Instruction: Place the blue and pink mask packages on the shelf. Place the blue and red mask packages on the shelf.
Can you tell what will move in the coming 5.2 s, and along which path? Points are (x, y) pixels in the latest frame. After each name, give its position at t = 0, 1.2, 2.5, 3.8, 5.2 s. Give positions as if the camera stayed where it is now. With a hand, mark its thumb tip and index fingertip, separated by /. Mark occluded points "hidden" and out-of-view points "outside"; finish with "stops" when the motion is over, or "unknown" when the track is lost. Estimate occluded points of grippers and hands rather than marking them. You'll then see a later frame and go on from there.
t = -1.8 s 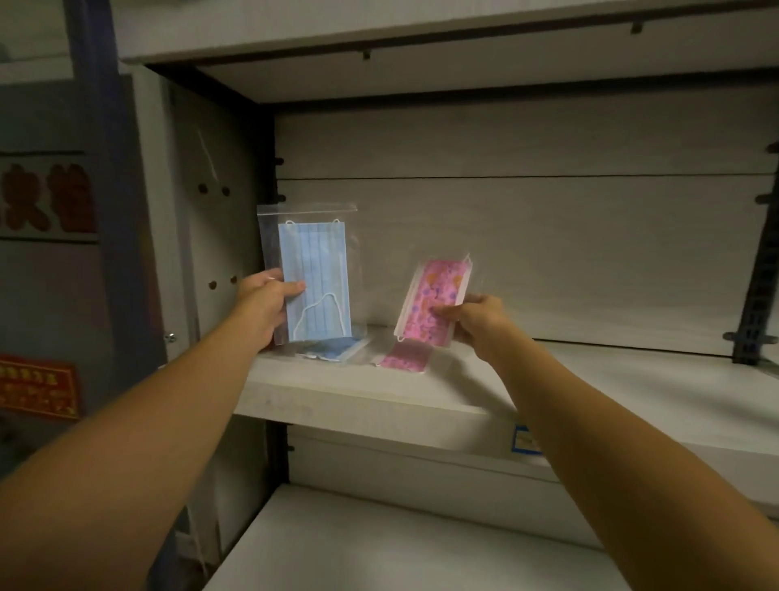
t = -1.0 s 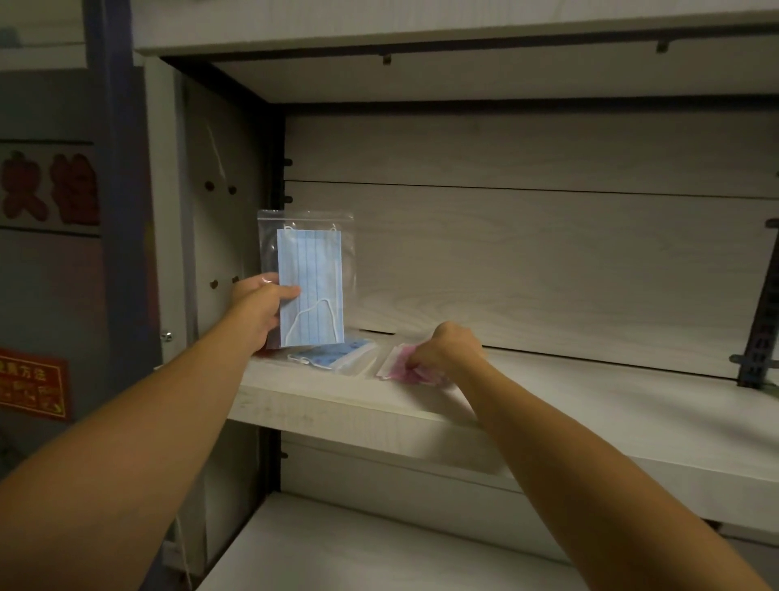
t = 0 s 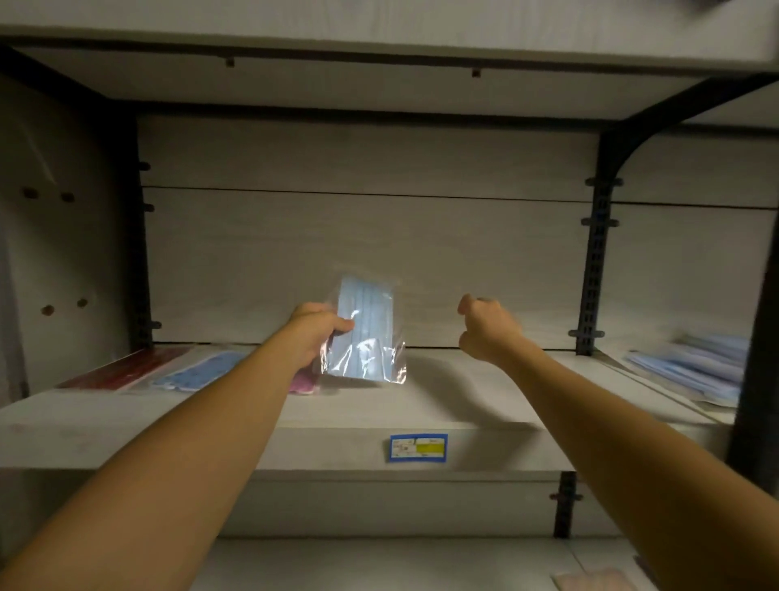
light blue mask package: (363, 331) (373, 365) stops
light blue mask package: hidden hidden hidden outside (734, 341)
left hand: (355, 328)/(343, 319) (363, 351)/(353, 342) (654, 398)/(633, 405) outside/(766, 348) (704, 323)/(694, 316)
right hand: (474, 336)/(465, 314) (484, 353)/(471, 337) outside outside outside

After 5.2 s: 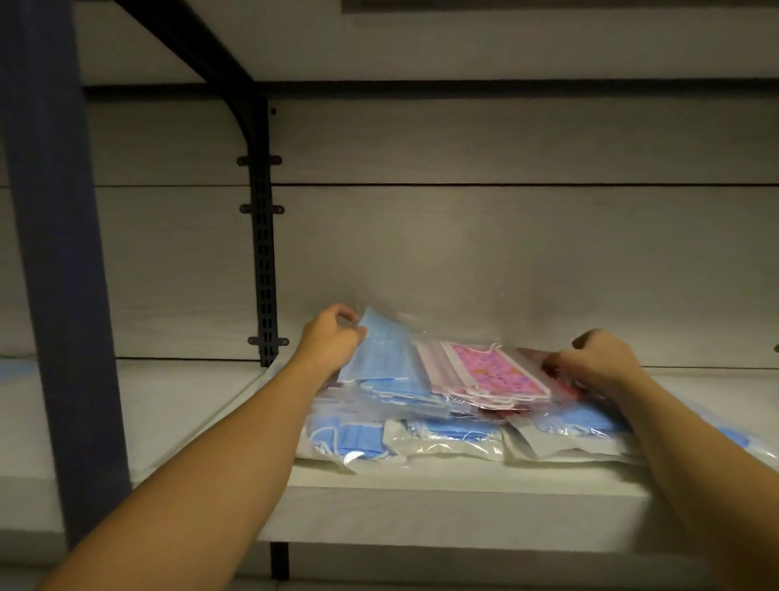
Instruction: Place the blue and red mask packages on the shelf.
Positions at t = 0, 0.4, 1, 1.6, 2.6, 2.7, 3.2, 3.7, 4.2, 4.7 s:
light blue mask package: (377, 350) (379, 349) (352, 326) (348, 273) hidden hidden outside outside outside outside
dark red mask package: (544, 373) (545, 357) (565, 313) (563, 215) outside outside outside outside outside outside
left hand: (363, 328)/(357, 319) (384, 341)/(355, 315) (348, 324)/(328, 291) (314, 267)/(294, 245) unknown
right hand: (546, 361)/(568, 369) (528, 357)/(539, 343) (561, 313)/(568, 300) (549, 226)/(569, 209) outside outside outside outside outside outside/(11, 277)

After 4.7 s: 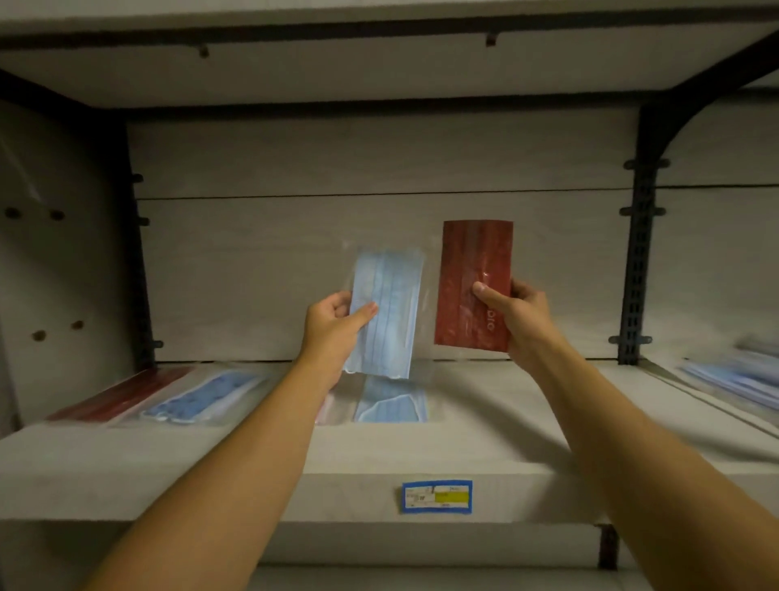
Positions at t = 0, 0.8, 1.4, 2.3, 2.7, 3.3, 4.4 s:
light blue mask package: (385, 314) (394, 381) (393, 392) stops
dark red mask package: (475, 285) (487, 302) (468, 317) (334, 327) (257, 335) (180, 357) (168, 394)
left hand: (376, 310)/(370, 303) (395, 375)/(363, 336) (393, 368)/(368, 342) (175, 359)/(177, 347) (116, 357)/(125, 346) (71, 332)/(79, 323) (51, 335)/(57, 320)
right hand: (472, 291)/(475, 284) (480, 305)/(478, 298) (462, 319)/(465, 313) (315, 332)/(327, 325) (223, 340)/(238, 337) (144, 356)/(163, 357) (139, 392)/(163, 387)

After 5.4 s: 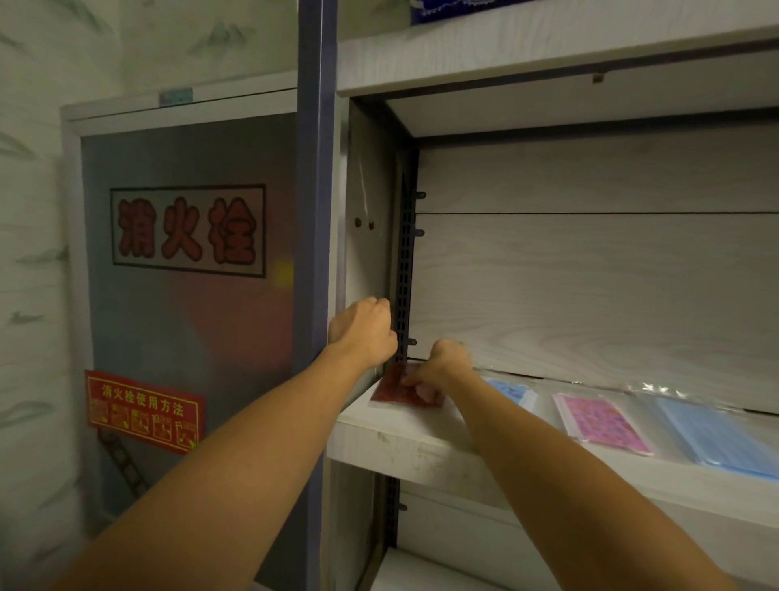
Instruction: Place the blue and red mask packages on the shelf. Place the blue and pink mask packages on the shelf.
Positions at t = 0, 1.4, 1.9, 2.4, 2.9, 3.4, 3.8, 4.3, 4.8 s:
left hand: (385, 325)/(382, 311) (651, 397)/(644, 389) outside outside outside unknown
right hand: (396, 376)/(428, 368) outside outside outside unknown

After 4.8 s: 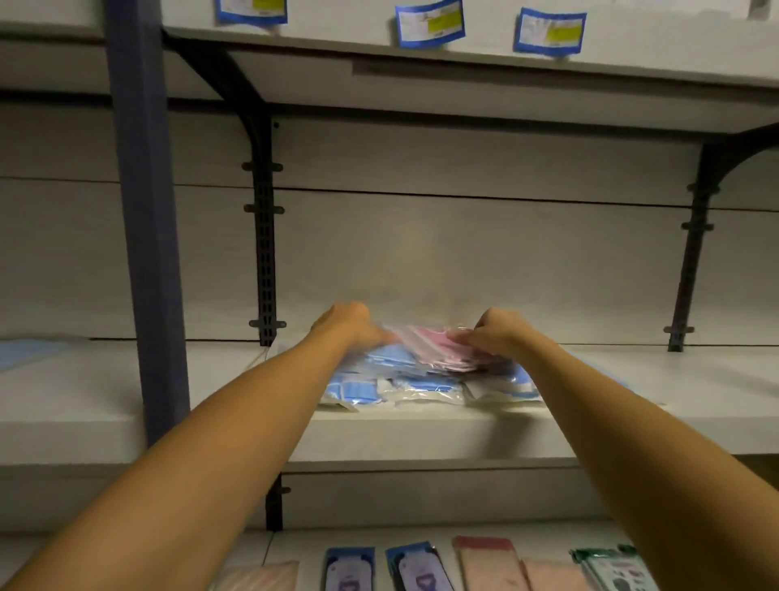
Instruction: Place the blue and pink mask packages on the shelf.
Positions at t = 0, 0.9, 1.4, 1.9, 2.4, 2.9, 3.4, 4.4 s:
light blue mask package: (387, 355) (337, 324) (291, 304) (239, 315) outside outside outside outside
pink patterned mask package: (448, 345) (460, 331) (406, 339) (370, 325) (228, 330) outside outside outside
left hand: (399, 336)/(363, 332) (320, 323)/(313, 309) (272, 316)/(264, 297) (225, 322)/(206, 310) outside outside outside outside
right hand: (447, 333)/(482, 349) (465, 333)/(476, 329) (410, 323)/(418, 312) (380, 327)/(380, 314) (228, 320)/(241, 301) outside outside outside

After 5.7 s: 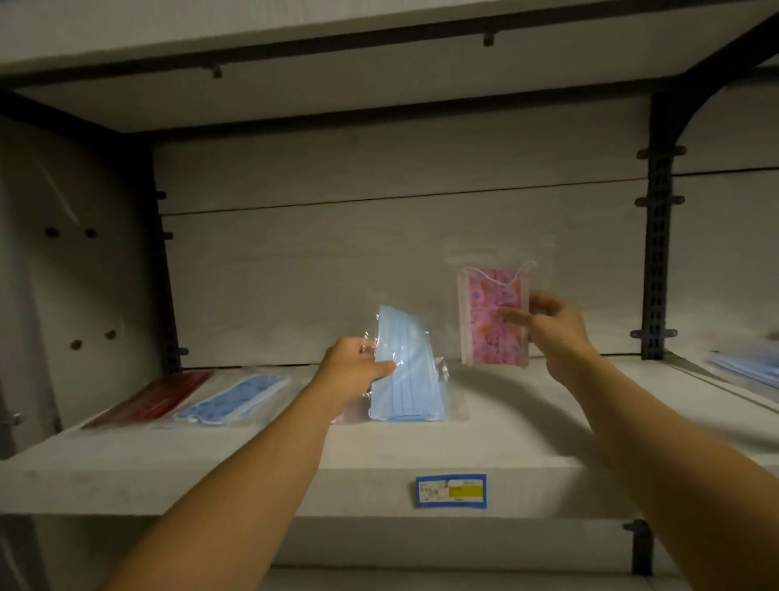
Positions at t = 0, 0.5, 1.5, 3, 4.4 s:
light blue mask package: (405, 368) (412, 394) (422, 401) stops
pink patterned mask package: (494, 317) (491, 323) (370, 333) (330, 389) (330, 389)
left hand: (393, 367)/(380, 367) (406, 389)/(367, 355) (238, 364)/(242, 347) (412, 373)/(423, 367) outside
right hand: (497, 314)/(504, 302) (495, 319)/(498, 305) (368, 335)/(379, 328) (557, 402)/(552, 382) outside

